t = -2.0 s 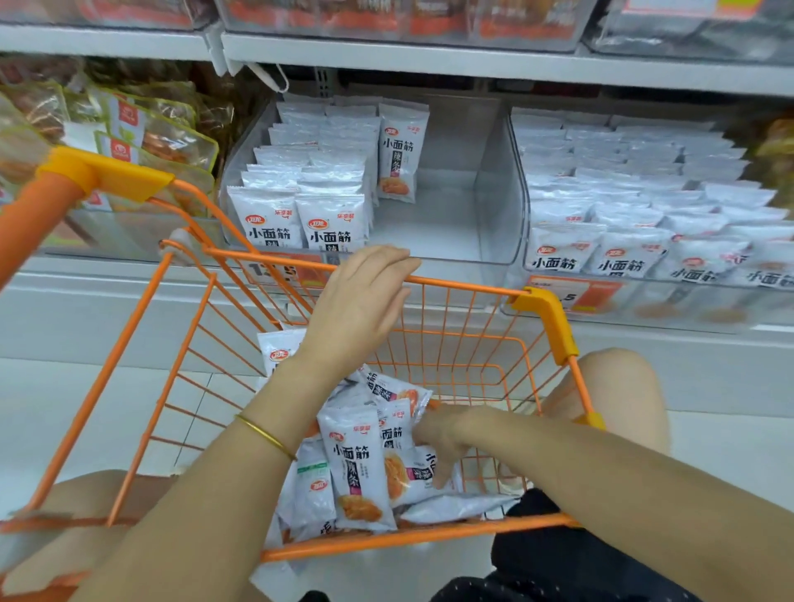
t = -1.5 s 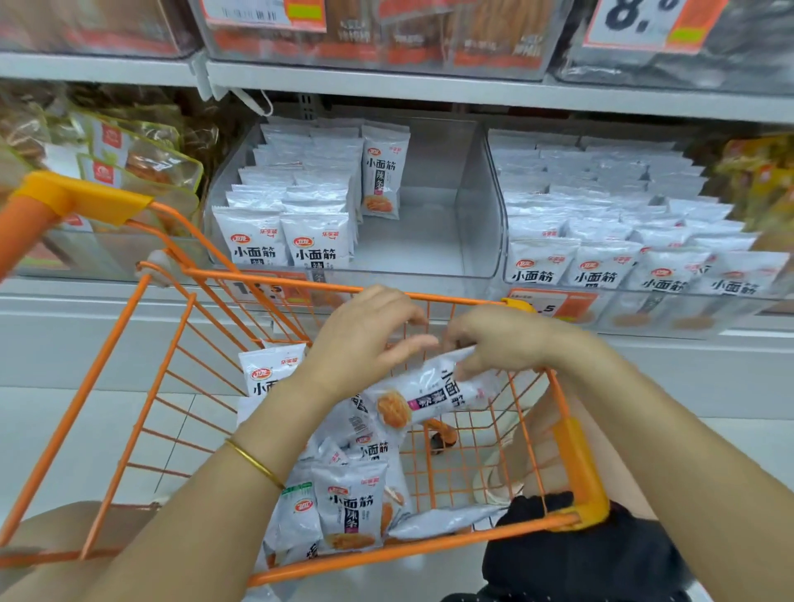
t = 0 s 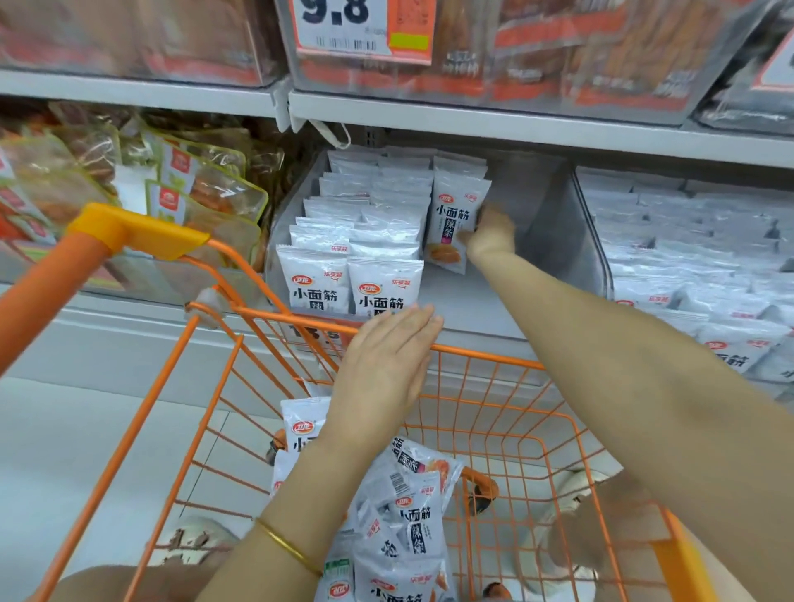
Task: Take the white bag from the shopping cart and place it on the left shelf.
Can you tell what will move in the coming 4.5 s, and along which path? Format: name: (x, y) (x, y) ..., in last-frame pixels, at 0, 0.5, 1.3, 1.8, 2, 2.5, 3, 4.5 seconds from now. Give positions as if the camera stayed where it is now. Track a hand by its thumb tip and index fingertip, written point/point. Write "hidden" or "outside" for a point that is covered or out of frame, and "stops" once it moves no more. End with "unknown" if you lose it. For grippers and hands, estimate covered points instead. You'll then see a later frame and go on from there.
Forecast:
white snack bag: (454, 221) (451, 219) (456, 246) (456, 246) (456, 246) (456, 246) (456, 246) hidden
white snack bag: (416, 519) (416, 519) (416, 519) (462, 507) (479, 463) (455, 395) (460, 237) (461, 229)
left hand: (423, 351)/(435, 320) (422, 350)/(432, 317) (422, 368)/(430, 329) (445, 362)/(446, 328) (474, 363)/(474, 343) (431, 316)/(421, 356) (449, 366)/(451, 319) (441, 361)/(450, 318)
right hand: (467, 229)/(474, 218) (459, 228)/(486, 212) (431, 502)/(427, 472) (474, 485)/(472, 465) (499, 439)/(501, 422) (458, 427)/(451, 400) (452, 257)/(466, 243) (471, 259)/(482, 247)

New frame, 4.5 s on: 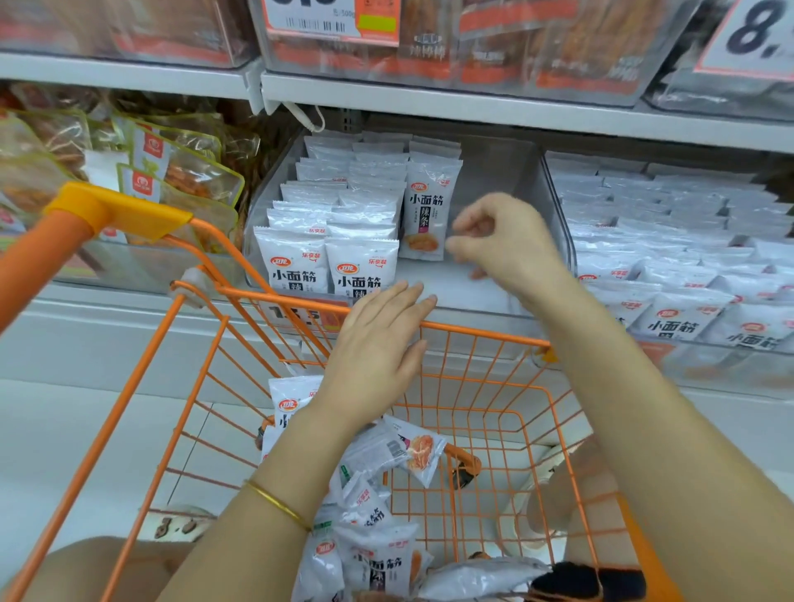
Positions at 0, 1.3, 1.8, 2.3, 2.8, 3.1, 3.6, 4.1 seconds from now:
white snack bag: (413, 448) (487, 395) (497, 285) (436, 234) (426, 224) stops
white snack bag: hidden hidden (399, 411) (399, 411) (399, 411) (399, 411) (390, 413) (449, 443)
left hand: (419, 337)/(427, 297) (439, 321)/(438, 305) (384, 280)/(400, 264) (427, 339)/(431, 297) (422, 338)/(430, 299) (417, 340)/(427, 299) (412, 350)/(416, 339) (426, 365)/(426, 375)
right hand: (445, 239)/(455, 227) (512, 417)/(517, 389) (491, 292)/(487, 296) (418, 256)/(433, 244) (422, 240)/(442, 231) (453, 240)/(466, 222) (421, 427)/(404, 395) (456, 392)/(448, 392)

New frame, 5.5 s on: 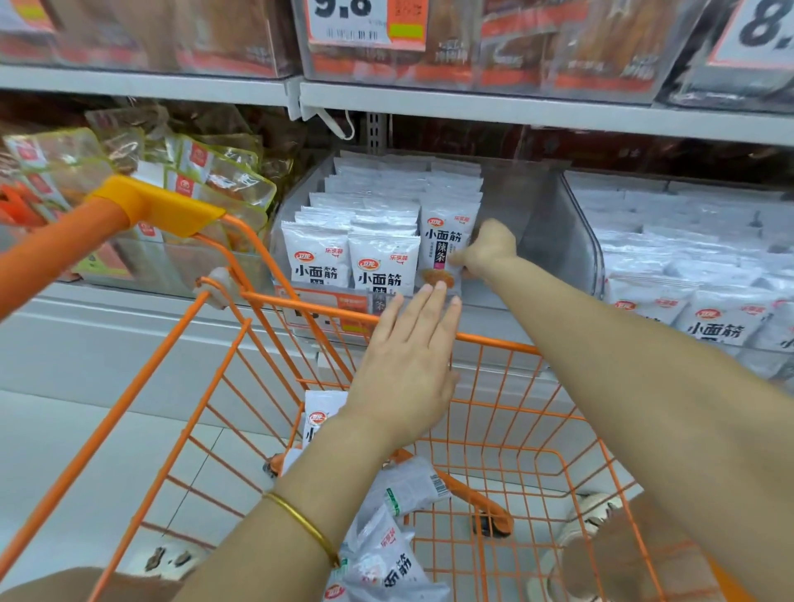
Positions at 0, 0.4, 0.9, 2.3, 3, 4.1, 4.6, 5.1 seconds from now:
white snack bag: hidden hidden (387, 456) (473, 396) (462, 254) (446, 266) stops
white snack bag: hidden hidden (348, 510) (348, 510) (348, 510) (348, 510) (352, 478) (435, 410)
left hand: (446, 373)/(443, 306) (442, 375)/(443, 305) (430, 350)/(455, 287) (424, 299)/(415, 332) (436, 342)/(435, 277) (393, 321)/(409, 280) (386, 323)/(397, 297) (405, 282)/(391, 317)
right hand: (445, 258)/(466, 241) (456, 248)/(481, 227) (421, 495)/(412, 458) (468, 431)/(441, 401) (446, 286)/(463, 269) (427, 374)/(435, 382) (361, 445)/(384, 446) (415, 383)/(414, 365)

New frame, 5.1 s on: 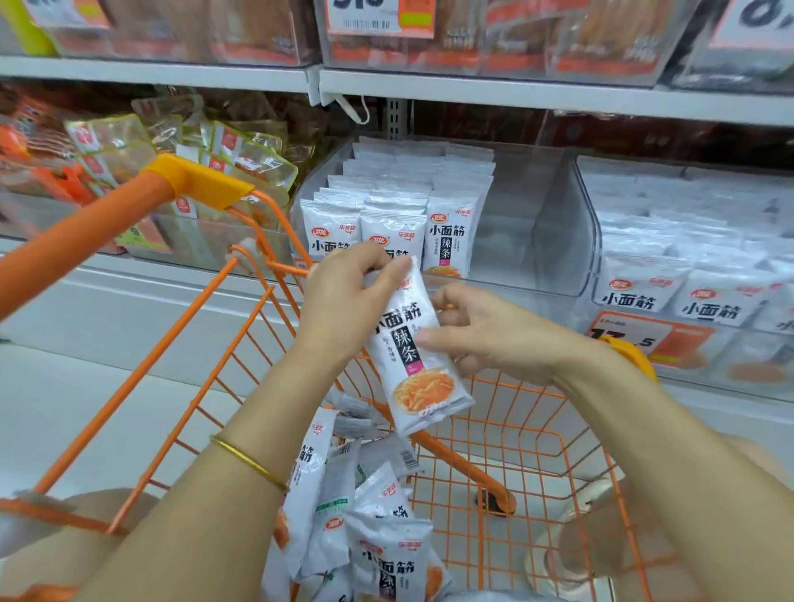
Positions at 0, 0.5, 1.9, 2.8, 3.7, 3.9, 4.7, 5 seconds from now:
white snack bag: (414, 348) (482, 196) (441, 234) (441, 234) (441, 234) (441, 234) hidden hidden
white snack bag: hidden hidden (354, 417) (365, 409) (431, 341) (473, 272) (449, 245) (449, 238)
left hand: (407, 253)/(393, 284) (420, 300)/(419, 258) (368, 296)/(398, 270) (381, 293)/(402, 271) (414, 253)/(420, 272) (402, 258)/(406, 238) (409, 308)/(425, 264) (375, 291)/(401, 263)
right hand: (412, 344)/(412, 328) (470, 236)/(478, 214) (374, 413)/(352, 417) (381, 415)/(375, 401) (428, 340)/(425, 331) (468, 265)/(473, 269) (451, 260)/(470, 252) (431, 303)/(435, 308)

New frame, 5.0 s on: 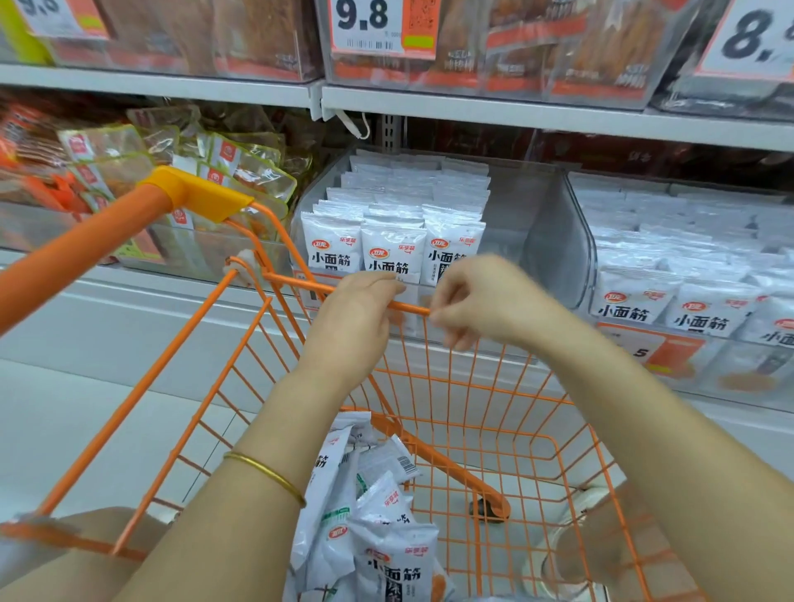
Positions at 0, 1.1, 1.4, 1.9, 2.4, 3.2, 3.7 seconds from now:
white snack bag: (354, 428) (433, 362) (469, 293) (453, 263) stops
white snack bag: (393, 566) (393, 566) (393, 566) (393, 566) (393, 566) (427, 455) (443, 384)
left hand: (376, 303)/(401, 276) (420, 276)/(415, 304) (395, 274)/(393, 244) (409, 317)/(412, 281) (400, 311)/(410, 279) (424, 296)/(423, 280) (435, 298)/(428, 322)
right hand: (433, 316)/(438, 320) (444, 336)/(438, 317) (470, 286)/(472, 290) (455, 273)/(461, 272) (476, 261)/(491, 250) (422, 426)/(429, 416) (432, 368)/(417, 345)

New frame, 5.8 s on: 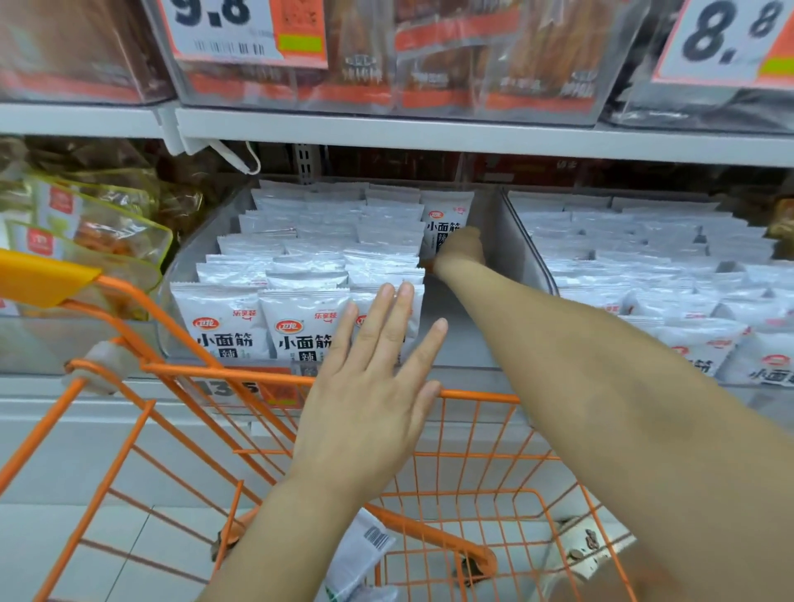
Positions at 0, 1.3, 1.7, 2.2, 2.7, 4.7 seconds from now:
white snack bag: (444, 226) (463, 270) (463, 270) (463, 270) (463, 270) hidden
white snack bag with green label: hidden outside outside outside outside (446, 241)
left hand: (433, 373)/(432, 315) (402, 423)/(411, 404) (420, 426)/(416, 428) (472, 504)/(434, 481) (407, 406)/(384, 374) (412, 456)/(414, 355)
right hand: (428, 254)/(458, 238) outside/(368, 595) (412, 535)/(419, 541) (480, 385)/(478, 400) (443, 459)/(436, 451) (431, 251)/(436, 242)

